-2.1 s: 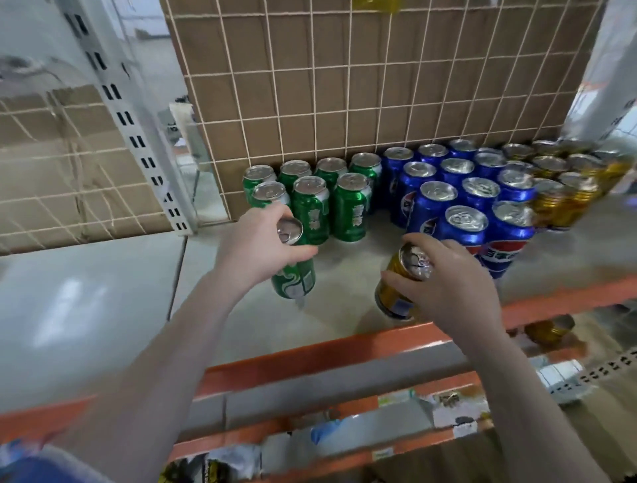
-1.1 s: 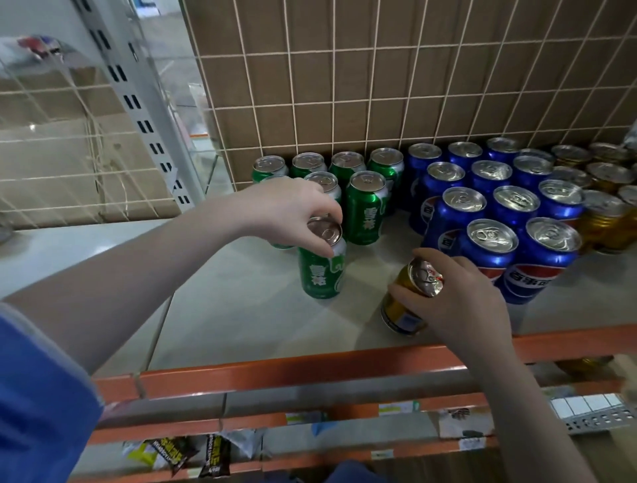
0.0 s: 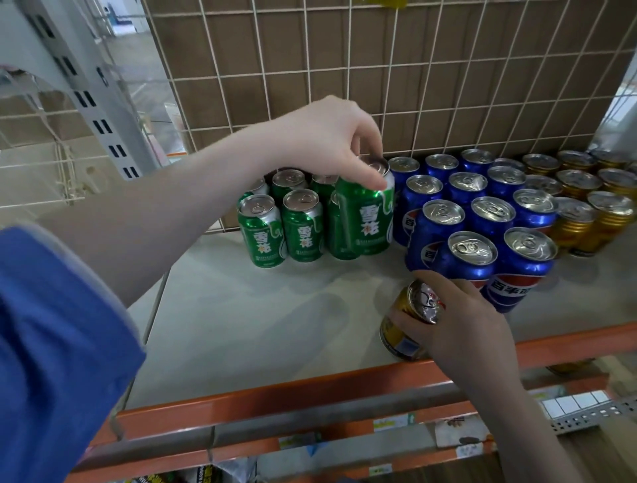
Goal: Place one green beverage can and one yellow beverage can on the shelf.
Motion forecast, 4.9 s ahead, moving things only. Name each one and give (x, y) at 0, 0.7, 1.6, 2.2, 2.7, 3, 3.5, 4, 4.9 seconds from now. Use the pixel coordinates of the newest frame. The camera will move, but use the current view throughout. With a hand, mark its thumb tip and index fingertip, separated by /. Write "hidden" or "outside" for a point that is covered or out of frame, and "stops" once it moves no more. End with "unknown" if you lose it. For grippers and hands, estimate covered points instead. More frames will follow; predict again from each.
green Sprite can: (366, 209) (390, 193) (385, 227) (383, 221) stops
yellow Red Bull can: (410, 321) (414, 321) (410, 321) (377, 309) (343, 292) (342, 292) (356, 292) (361, 285) outside
left hand: (392, 180)/(382, 157) (417, 158)/(404, 140) (406, 207)/(391, 193) (287, 225)/(279, 188) (269, 238)/(257, 196) (264, 232)/(245, 195) (319, 227)/(317, 184) (312, 231)/(313, 193) (545, 183)/(519, 149)
right hand: (389, 314)/(412, 271) (392, 317)/(413, 276) (391, 318)/(409, 278) (356, 309)/(374, 268) (319, 288)/(331, 245) (318, 289)/(331, 244) (332, 289)/(349, 245) (338, 279)/(354, 233) outside

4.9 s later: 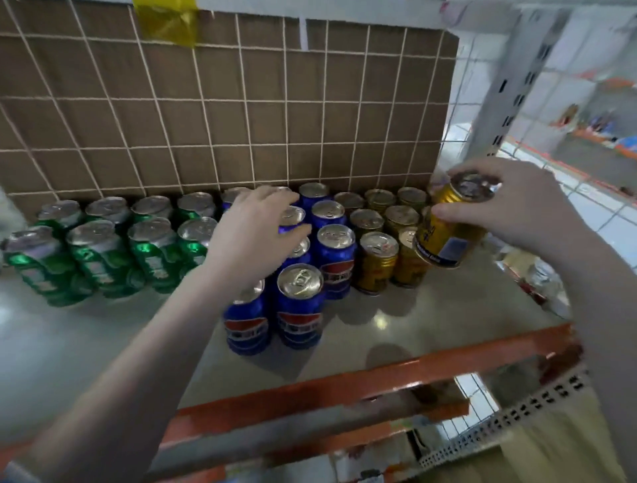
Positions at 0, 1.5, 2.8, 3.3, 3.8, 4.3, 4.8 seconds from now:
yellow Red Bull can: (454, 221) (453, 255) (446, 257) (446, 257) hidden hidden hidden
left hand: (309, 221)/(297, 186) (361, 252)/(354, 215) (168, 249)/(142, 211) (8, 272)/outside (46, 267)/(48, 220) (70, 261)/(75, 208) (99, 256)/(117, 213)
right hand: (430, 207)/(443, 171) (445, 248)/(444, 223) (275, 224)/(287, 193) (119, 245)/(144, 213) (116, 245)/(132, 211) (135, 253)/(145, 212) (177, 256)/(173, 215)

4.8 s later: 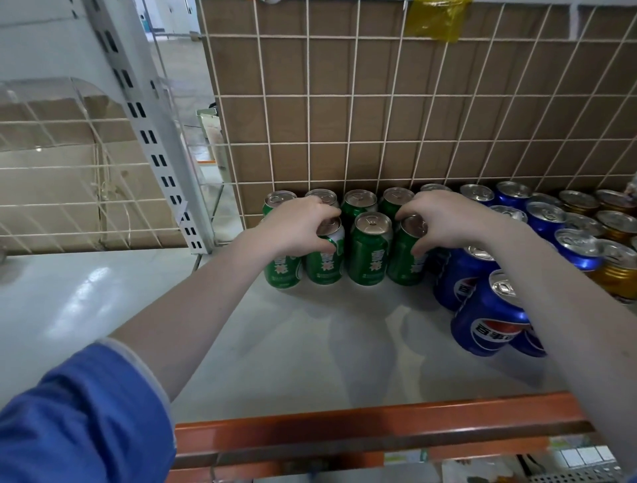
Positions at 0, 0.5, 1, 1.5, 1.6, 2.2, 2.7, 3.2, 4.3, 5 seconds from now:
yellow Red Bull can: hidden hidden outside outside outside outside outside outside outside (95, 437)
left hand: (336, 247)/(341, 207) (335, 243)/(340, 202) (272, 272)/(253, 234) outside outside outside outside outside outside outside/(18, 307)
right hand: (408, 252)/(393, 211) (405, 244)/(395, 204) (362, 265)/(369, 235) (117, 347)/(145, 309) (48, 360)/(84, 318) outside outside outside outside/(21, 280) (96, 404)/(142, 366)

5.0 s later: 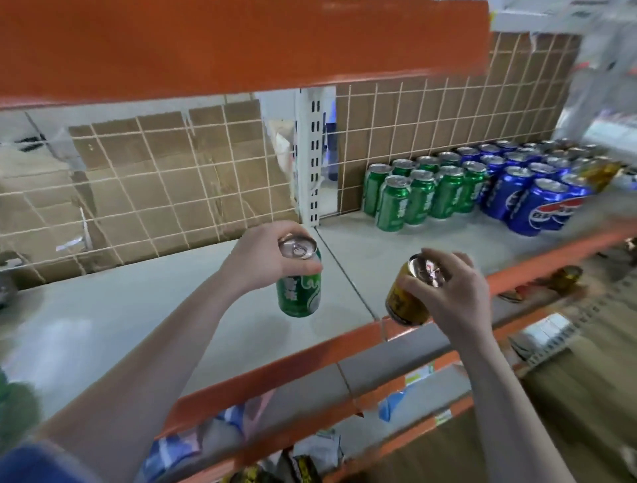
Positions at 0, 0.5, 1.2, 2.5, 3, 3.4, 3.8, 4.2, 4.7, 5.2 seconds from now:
green Sprite can: (299, 279) (420, 231) (413, 222) (403, 221) stops
yellow Red Bull can: (413, 291) (514, 225) (500, 214) (579, 224) outside outside outside outside outside outside
left hand: (324, 266)/(314, 238) (447, 207)/(415, 198) (439, 200)/(403, 192) (477, 209)/(458, 189) (571, 175)/(550, 161) (594, 170)/(572, 157) (604, 166)/(585, 151) (591, 183)/(580, 160) (587, 185)/(577, 162) (593, 174)/(576, 150)
right hand: (401, 276)/(418, 248) (491, 222)/(496, 198) (476, 217)/(474, 194) (549, 226)/(552, 200) outside outside outside/(624, 154) (631, 166)/(606, 151) (620, 161)/(603, 149) (613, 171)/(593, 157)

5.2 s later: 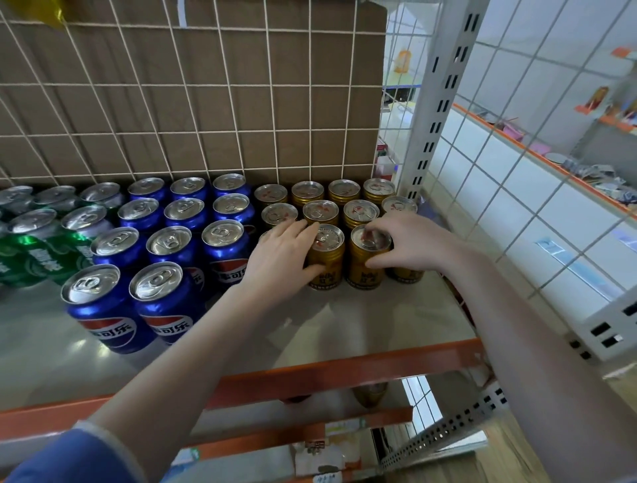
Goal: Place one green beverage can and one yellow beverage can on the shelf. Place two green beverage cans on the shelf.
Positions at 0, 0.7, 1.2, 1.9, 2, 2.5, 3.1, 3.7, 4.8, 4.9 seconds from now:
left hand: (326, 260)/(317, 212) (334, 259)/(318, 213) (222, 264)/(195, 212) outside outside outside outside outside outside outside
right hand: (360, 262)/(362, 227) (359, 254)/(367, 226) (286, 276)/(307, 233) outside outside outside outside outside outside outside

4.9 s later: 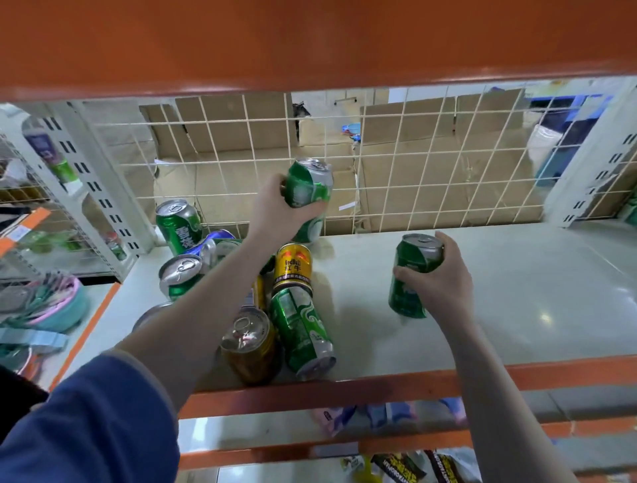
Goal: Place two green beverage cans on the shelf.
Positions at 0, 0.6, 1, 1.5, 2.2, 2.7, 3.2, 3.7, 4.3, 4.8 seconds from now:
green Sprite can: (308, 195) (404, 256) (545, 248) outside outside outside outside stops
green Sprite can: (414, 276) (539, 302) outside outside outside outside outside outside outside outside
left hand: (325, 204)/(297, 183) (434, 265)/(401, 227) (578, 253)/(561, 215) outside outside outside outside outside outside outside
right hand: (398, 267)/(435, 229) (513, 294)/(575, 255) outside outside outside outside outside outside outside outside

